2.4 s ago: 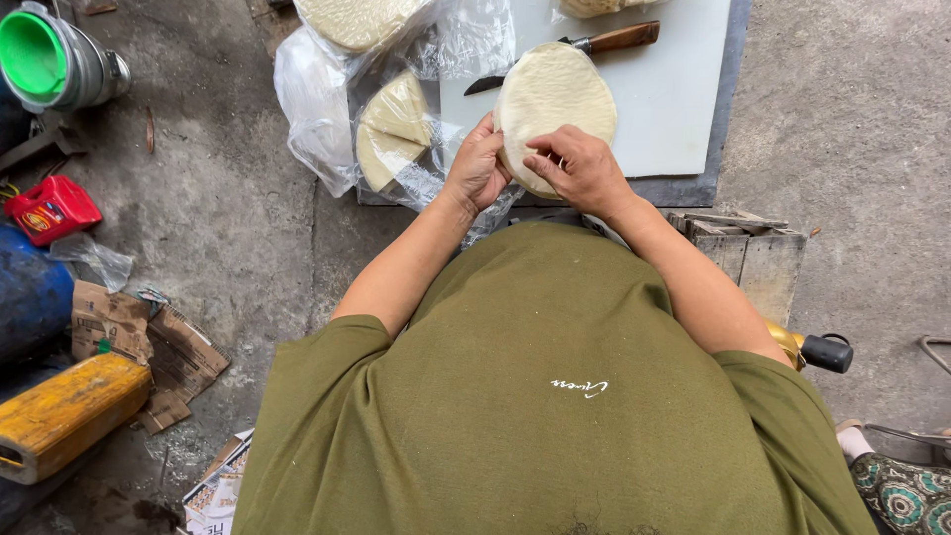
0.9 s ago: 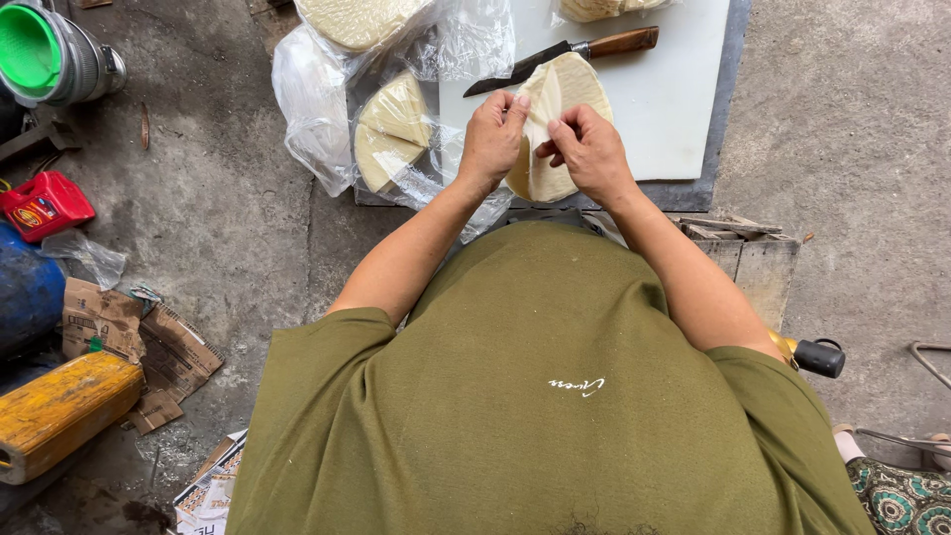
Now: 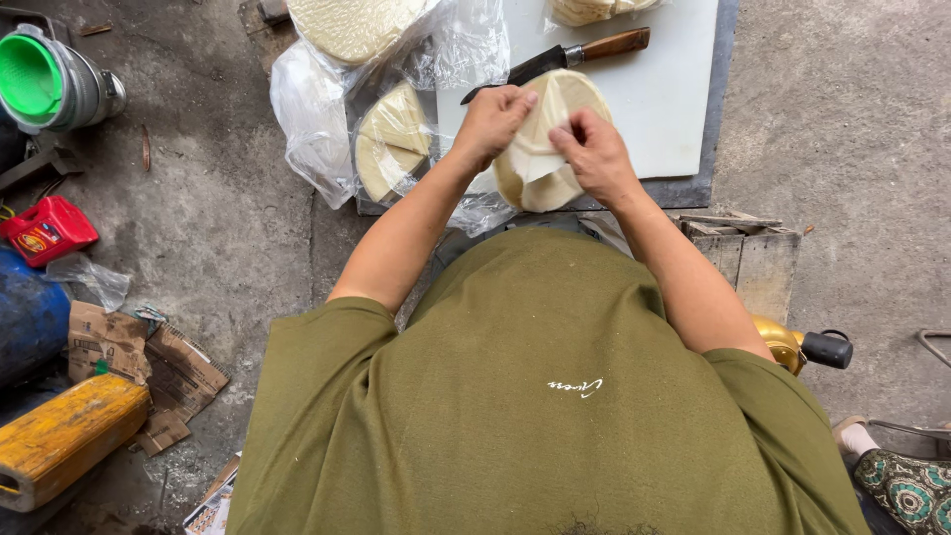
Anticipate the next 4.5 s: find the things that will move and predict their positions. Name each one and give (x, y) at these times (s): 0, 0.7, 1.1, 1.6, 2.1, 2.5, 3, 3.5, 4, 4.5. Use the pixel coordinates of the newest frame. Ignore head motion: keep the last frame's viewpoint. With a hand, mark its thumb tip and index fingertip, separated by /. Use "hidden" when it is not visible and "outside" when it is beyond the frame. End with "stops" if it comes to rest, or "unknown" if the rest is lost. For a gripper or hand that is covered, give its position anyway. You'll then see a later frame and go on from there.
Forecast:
stack of round dough wrappers: (556, 137) (563, 145) (576, 132) (556, 129) (537, 133) (509, 125) (455, 107) (431, 109) (393, 142) (334, 149)
single thin round dough wrapper: (544, 134) (562, 144) (590, 133) (576, 131) (576, 143) (605, 125) (624, 117) (611, 113) stops
knife with wooden handle: (559, 59) (559, 59) (559, 59) (559, 59) (559, 59) (559, 59) (559, 59) (559, 59) (548, 39) (473, 3)
left hand: (535, 96)/(540, 110) (559, 108)/(570, 107) (538, 110)/(556, 112) (539, 103)/(549, 100) (499, 114)/(509, 113) (477, 108)/(485, 105) (423, 86)/(432, 82) (386, 92)/(401, 83) (348, 144)/(359, 122) (283, 167)/(292, 139)
right hand: (555, 134)/(560, 137) (569, 109)/(579, 113) (607, 114)/(623, 104) (606, 93)/(604, 98) (617, 98)/(622, 109) (656, 91)/(663, 102) (677, 84)/(686, 96) (654, 77)/(672, 58) (592, 62)/(599, 43) (481, 45)/(504, 48)

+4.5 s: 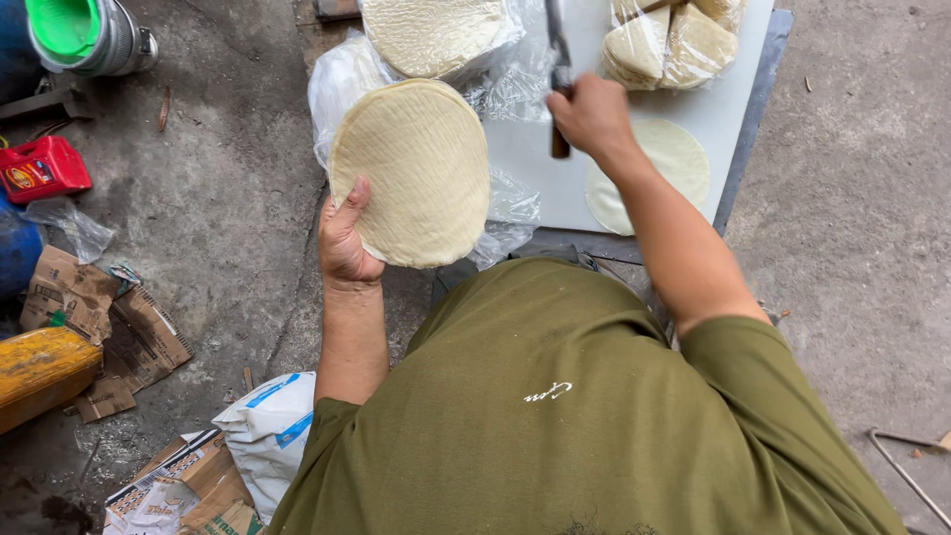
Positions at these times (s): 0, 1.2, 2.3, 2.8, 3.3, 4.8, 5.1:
stack of round dough wrappers: (410, 174) (584, 232) (624, 235) (632, 206) (639, 216) (665, 216) (659, 216)
left hand: (359, 182)/(368, 154) (554, 226)/(582, 177) (597, 213)/(608, 190) (632, 210)/(656, 150) (623, 218)/(669, 151) (647, 207)/(691, 153) (633, 211)/(683, 158)
right hand: (554, 100)/(572, 107) (626, 217)/(617, 180) (677, 226)/(676, 194) (646, 215)/(703, 173) (652, 213)/(704, 170) (676, 200)/(737, 158) (673, 200)/(727, 162)

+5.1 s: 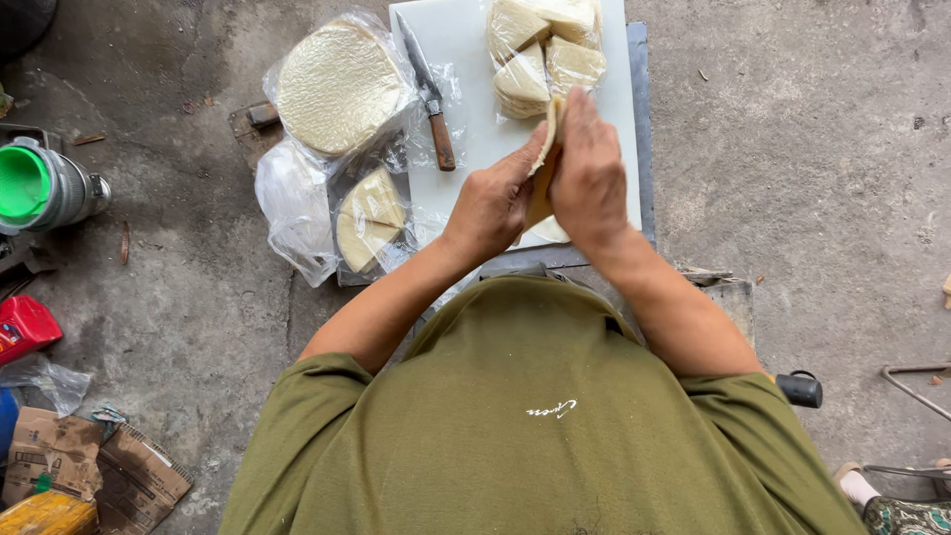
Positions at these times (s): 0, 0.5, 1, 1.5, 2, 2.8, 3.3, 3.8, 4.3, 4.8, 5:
stack of round dough wrappers: (545, 163) (546, 172) (555, 183) (583, 162) (570, 156) (570, 158) (606, 188) (606, 193) (584, 177) (587, 164) (602, 178)
left hand: (527, 169)/(538, 106) (522, 180)/(536, 122) (528, 165)/(532, 138) (577, 158)/(587, 95) (546, 158)/(571, 96) (571, 144)/(584, 105) (600, 177)/(625, 141) (602, 179)/(631, 146) (567, 152)/(582, 121) (579, 159)/(593, 124) (600, 171)/(619, 130)
right hand: (553, 149)/(573, 100) (580, 149)/(575, 93) (591, 157)/(591, 130) (591, 149)/(618, 101) (590, 131)/(614, 83) (608, 158)/(615, 112) (632, 164)/(669, 126) (621, 169)/(661, 131) (624, 175)/(632, 142) (611, 185)/(631, 139) (615, 174)/(652, 132)

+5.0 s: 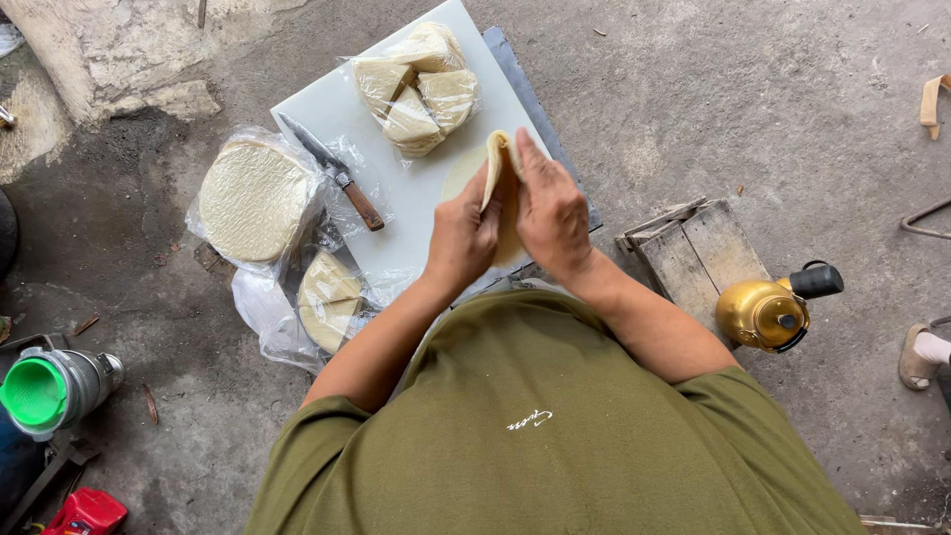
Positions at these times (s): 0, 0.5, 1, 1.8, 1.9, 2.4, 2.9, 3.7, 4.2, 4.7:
stack of round dough wrappers: (504, 190) (492, 197) (506, 201) (495, 218) (513, 217) (510, 207) (529, 208) (522, 200) (527, 188) (526, 175)
left hand: (499, 185)/(495, 145) (486, 186)/(487, 150) (496, 202)/(500, 158) (490, 216)/(493, 167) (496, 219)/(501, 162) (488, 203)/(490, 151) (514, 192)/(514, 144) (521, 202)/(522, 152) (506, 177)/(505, 147) (518, 193)/(513, 133)
right hand: (515, 181)/(522, 133) (521, 196)/(516, 150) (529, 193)/(527, 146) (515, 209)/(516, 161) (526, 199)/(533, 151) (535, 178)/(529, 147) (546, 179)/(557, 136) (531, 184)/(558, 139) (558, 157)/(553, 139) (533, 161)/(549, 114)

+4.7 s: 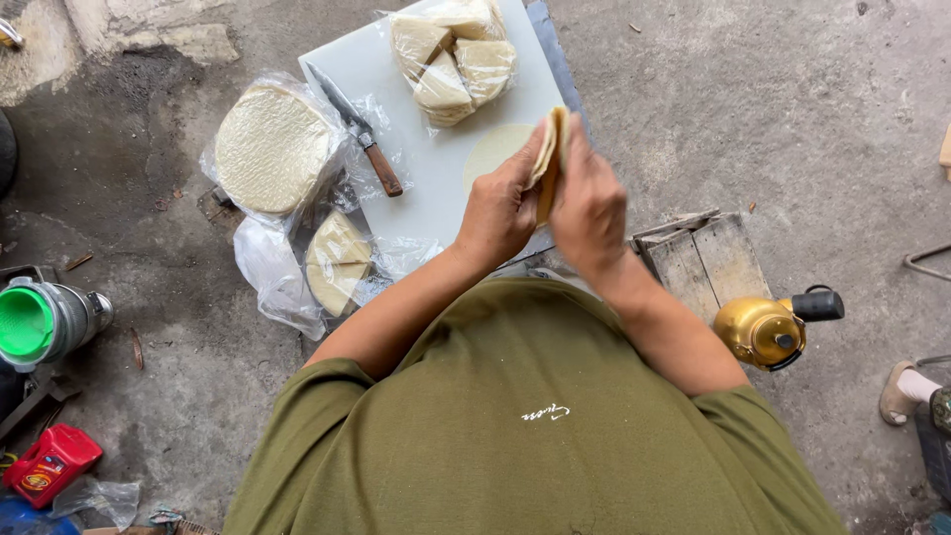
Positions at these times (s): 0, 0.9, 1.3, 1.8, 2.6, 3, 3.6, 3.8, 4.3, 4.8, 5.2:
stack of round dough wrappers: (551, 163) (534, 173) (537, 167) (520, 174) (517, 186) (500, 194) (470, 206) (471, 207) (460, 208) (441, 218) (463, 219)
left hand: (539, 181)/(546, 118) (505, 176)/(503, 123) (523, 173)/(517, 114) (523, 176)/(510, 115) (494, 182)/(486, 139) (490, 180)/(475, 137) (446, 199)/(436, 167) (454, 198)/(446, 185) (457, 211)/(423, 170) (448, 214)/(418, 173) (452, 209)/(423, 167)
right hand: (560, 150)/(585, 103) (568, 144)/(563, 111) (551, 155)/(551, 109) (538, 164)/(546, 106) (544, 152)/(539, 113) (527, 181)/(506, 145) (492, 183)/(483, 153) (481, 187)/(467, 158) (461, 196)/(447, 163) (455, 209)/(424, 186) (461, 201)/(429, 168)

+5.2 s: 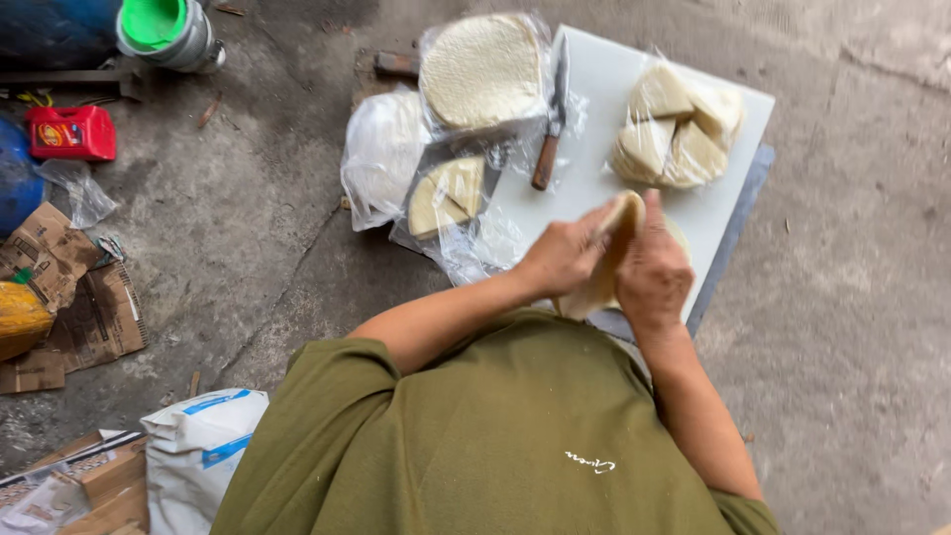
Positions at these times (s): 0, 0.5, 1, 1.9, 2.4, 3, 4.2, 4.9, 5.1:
stack of round dough wrappers: (609, 253) (610, 232) (623, 246) (635, 239) (629, 229) (631, 231) (640, 244) (670, 238) (654, 235)
left hand: (604, 235)/(618, 185) (607, 224)/(624, 181) (618, 215)/(623, 188) (619, 222)/(637, 194) (629, 222)/(647, 193) (628, 226)/(652, 182) (633, 220)/(643, 208) (647, 238)/(677, 187) (642, 240)/(672, 186)
right hand: (626, 240)/(638, 197) (634, 232)/(648, 190) (665, 235)/(672, 208) (673, 227)/(686, 194) (657, 240)/(676, 205) (658, 232)/(682, 200) (681, 232)/(683, 219) (679, 229)/(718, 201) (666, 230)/(706, 202)

